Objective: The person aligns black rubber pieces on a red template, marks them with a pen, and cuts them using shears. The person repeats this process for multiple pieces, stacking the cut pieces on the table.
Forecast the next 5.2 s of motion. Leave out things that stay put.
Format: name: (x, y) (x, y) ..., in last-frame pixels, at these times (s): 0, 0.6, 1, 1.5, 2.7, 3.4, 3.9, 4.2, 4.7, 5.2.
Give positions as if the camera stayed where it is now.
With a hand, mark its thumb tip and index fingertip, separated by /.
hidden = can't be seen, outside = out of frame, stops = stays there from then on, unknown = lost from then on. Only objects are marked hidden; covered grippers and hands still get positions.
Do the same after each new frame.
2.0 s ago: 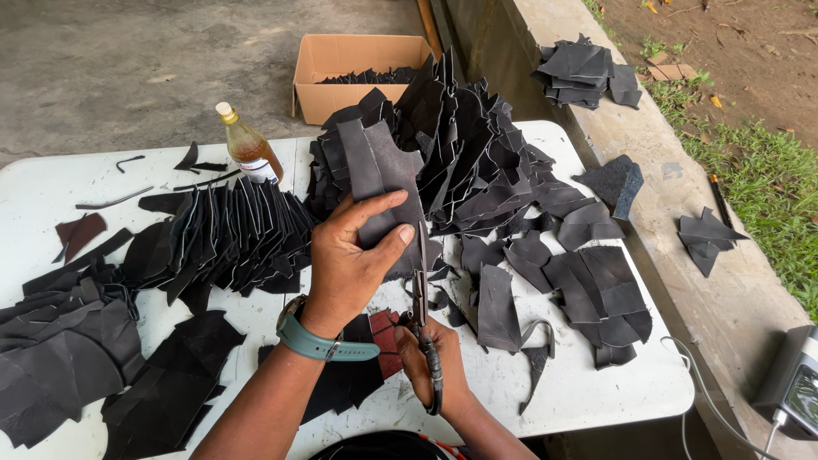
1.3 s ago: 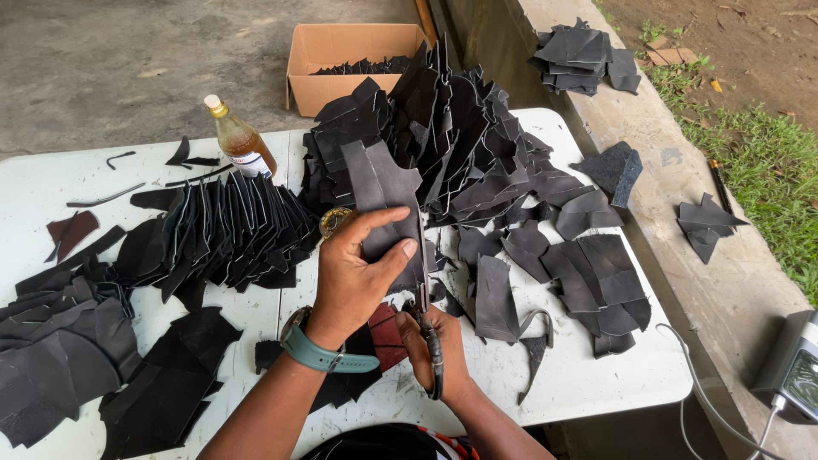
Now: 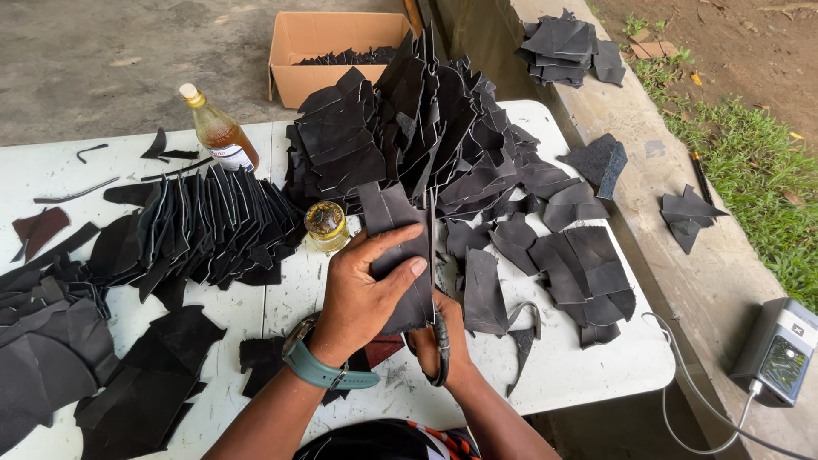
large metal shears: (433, 291) (490, 317) stops
narrow black rubber piece: (396, 253) (372, 334) (372, 337) (318, 289) (88, 258) (90, 234) (90, 234) hidden hidden hidden
black rubber patchwork panel: (291, 368) (291, 368) (327, 374) (295, 353) outside (62, 239) stops
jagged black rubber patchwork panel: (151, 378) (151, 378) (151, 378) (151, 378) (151, 378) (151, 378) (151, 378) (144, 366) (256, 342) (328, 343)
red template: (381, 348) (381, 348) (381, 348) (381, 348) (381, 348) (381, 348) (318, 351) (307, 355) (361, 315) (293, 369)
left hand: (419, 263)/(417, 231) (358, 298)/(358, 258) (347, 343)/(338, 325) (320, 324)/(308, 318) (95, 268)/(97, 235) (106, 244)/(80, 211) (172, 391)/(112, 374) (134, 381)/(112, 375) (245, 375)/(236, 366) (269, 355)/(269, 337)
right hand: (404, 315)/(404, 316) (498, 345)/(511, 304) (412, 358)/(388, 330) (369, 312)/(355, 295) (215, 296)/(189, 254) (218, 307)/(191, 269) (350, 349)/(351, 339) (348, 355)/(351, 304) (308, 358)/(322, 319) (352, 313)/(348, 291)

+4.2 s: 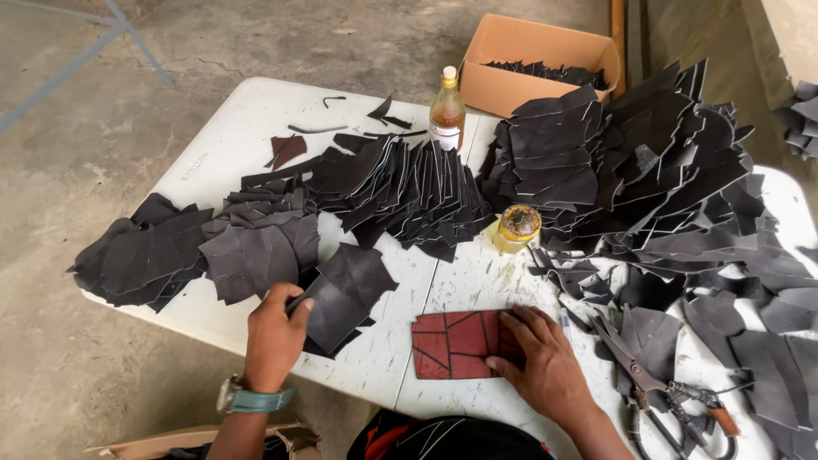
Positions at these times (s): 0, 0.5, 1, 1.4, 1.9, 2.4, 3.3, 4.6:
jagged black rubber patchwork panel: (340, 294) (440, 315) (482, 342) (494, 339) (481, 340) (481, 337) (477, 339) (472, 337)
red template: (465, 344) (522, 329) (430, 348) (431, 342) (430, 336) (532, 342) stops
left hand: (312, 300)/(297, 288) (402, 336)/(392, 324) (415, 327)/(416, 310) (414, 328)/(415, 318) (416, 320)/(422, 313) (418, 334)/(410, 308) (425, 339)/(410, 322) (417, 338)/(403, 312)
right hand: (491, 360)/(507, 313) (461, 347)/(480, 316) (503, 322)/(501, 300) (517, 318)/(511, 303) (516, 326)/(518, 280) (514, 322)/(516, 294) (512, 320)/(523, 297) (509, 316)/(521, 299)

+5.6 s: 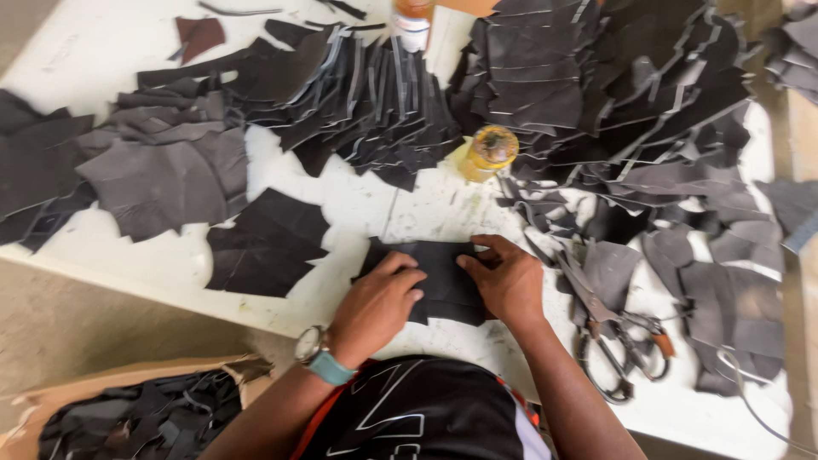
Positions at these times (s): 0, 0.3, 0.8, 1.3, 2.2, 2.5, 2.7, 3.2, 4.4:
jagged black rubber patchwork panel: (424, 280) (407, 276) (396, 275) stops
dark gray rubber scrap: (738, 313) (738, 313) (738, 313) (738, 313) (723, 307) (784, 290) (723, 312) (737, 282) (737, 282)
notched dark gray rubber scrap: (738, 363) (738, 363) (738, 363) (738, 363) (738, 363) (738, 363) (738, 363) (738, 363) (579, 274)
left hand: (421, 290)/(420, 275) (404, 299)/(444, 274) (459, 315)/(449, 273) (451, 318)/(455, 263) (446, 311)/(446, 263) (449, 313)/(448, 263) stops
right hand: (464, 260)/(478, 239) (519, 270)/(520, 256) (498, 329)/(494, 301) (521, 343)/(524, 317) (709, 355)/(719, 310) (790, 332)/(787, 312) (707, 359)/(711, 316) (733, 342)/(755, 342) (576, 292)/(596, 253)

